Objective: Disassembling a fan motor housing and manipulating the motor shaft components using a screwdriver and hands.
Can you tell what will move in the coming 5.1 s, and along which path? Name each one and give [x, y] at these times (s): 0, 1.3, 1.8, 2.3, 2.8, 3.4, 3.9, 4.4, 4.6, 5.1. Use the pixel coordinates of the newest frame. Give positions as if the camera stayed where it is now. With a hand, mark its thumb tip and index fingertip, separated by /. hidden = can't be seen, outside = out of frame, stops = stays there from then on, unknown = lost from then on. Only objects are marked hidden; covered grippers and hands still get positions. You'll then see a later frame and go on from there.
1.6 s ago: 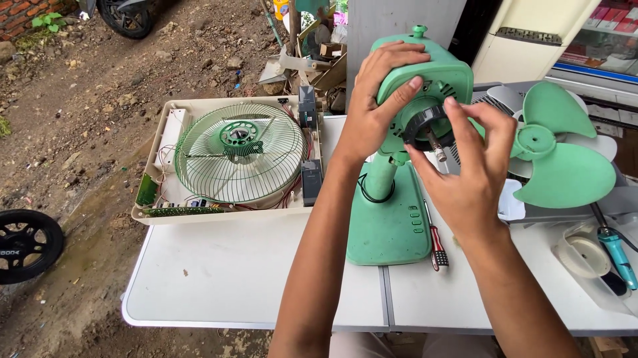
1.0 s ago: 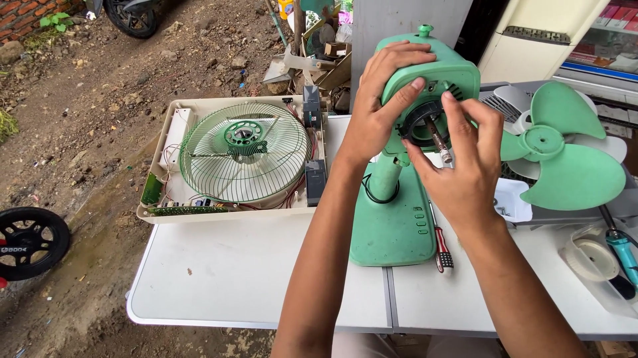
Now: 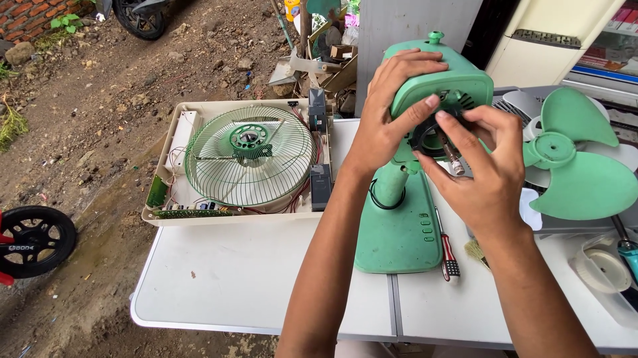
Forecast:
left hand: [434, 98]/[445, 71] [417, 87]/[441, 72] [417, 88]/[442, 73] [423, 90]/[444, 72] [449, 129]/[444, 72] [451, 123]/[444, 72] [451, 123]/[441, 71] [448, 116]/[442, 71] [454, 116]/[442, 72] [406, 86]/[442, 74]
right hand: [420, 142]/[444, 114] [412, 175]/[488, 131] [410, 136]/[466, 126] [407, 132]/[467, 126] [425, 130]/[465, 113] [421, 142]/[457, 106] [462, 130]/[459, 112] [463, 128]/[464, 109] [414, 164]/[470, 130] [406, 132]/[471, 123]

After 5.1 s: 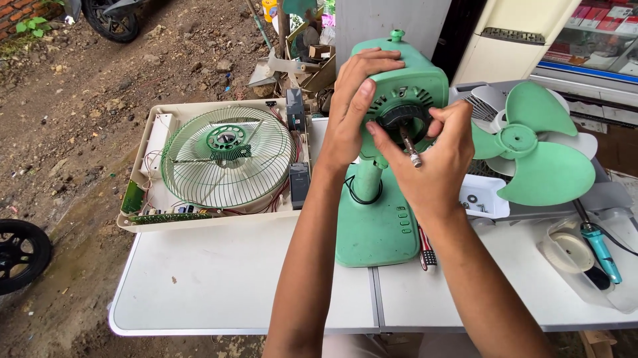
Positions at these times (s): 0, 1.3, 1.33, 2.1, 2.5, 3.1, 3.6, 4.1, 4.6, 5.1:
left hand: [368, 82]/[402, 70] [386, 88]/[408, 70] [382, 86]/[405, 69] [387, 86]/[410, 71] [387, 87]/[409, 70] [380, 87]/[402, 70] [375, 87]/[398, 71] [378, 85]/[402, 70] [385, 85]/[407, 69] [396, 116]/[405, 68]
right hand: [373, 127]/[433, 117] [379, 133]/[438, 128] [374, 141]/[435, 125] [380, 127]/[425, 108] [384, 127]/[426, 113] [372, 137]/[432, 127] [375, 151]/[449, 105] [375, 143]/[416, 109] [375, 130]/[423, 113] [410, 169]/[433, 153]

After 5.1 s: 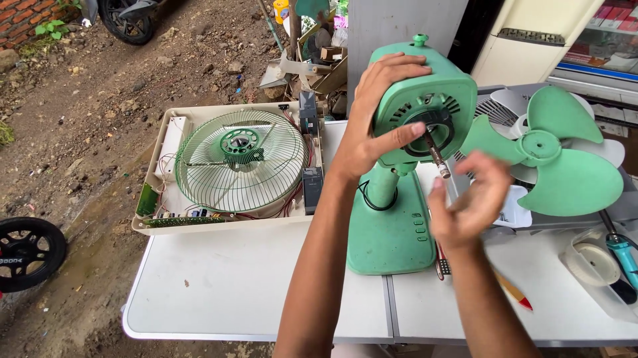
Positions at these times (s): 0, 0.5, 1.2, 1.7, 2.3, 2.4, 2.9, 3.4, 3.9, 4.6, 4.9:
left hand: [422, 126]/[431, 77] [416, 148]/[427, 77] [431, 110]/[425, 81] [394, 140]/[424, 79] [396, 127]/[428, 77] [395, 126]/[426, 76] [396, 117]/[425, 74] [392, 119]/[420, 76] [390, 116]/[420, 76] stops
right hand: [431, 179]/[456, 164] [443, 136]/[458, 123] [400, 155]/[444, 157] [435, 165]/[455, 144] [405, 145]/[439, 116] [400, 147]/[457, 123] [458, 145]/[444, 122] [414, 150]/[428, 116] [404, 140]/[443, 119] [382, 152]/[455, 116] [404, 144]/[427, 112]

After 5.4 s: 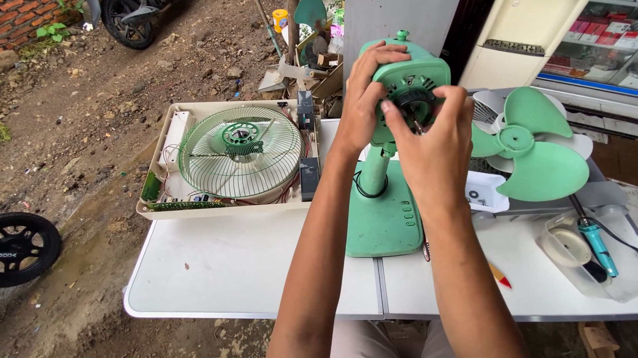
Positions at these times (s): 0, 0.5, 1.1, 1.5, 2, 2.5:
left hand: [378, 90]/[405, 62] [381, 88]/[408, 60] [384, 65]/[406, 59] stops
right hand: [388, 106]/[432, 98] [392, 105]/[442, 97] [394, 93]/[420, 106] [401, 134]/[401, 100] [397, 132]/[411, 92] [400, 97]/[420, 110]

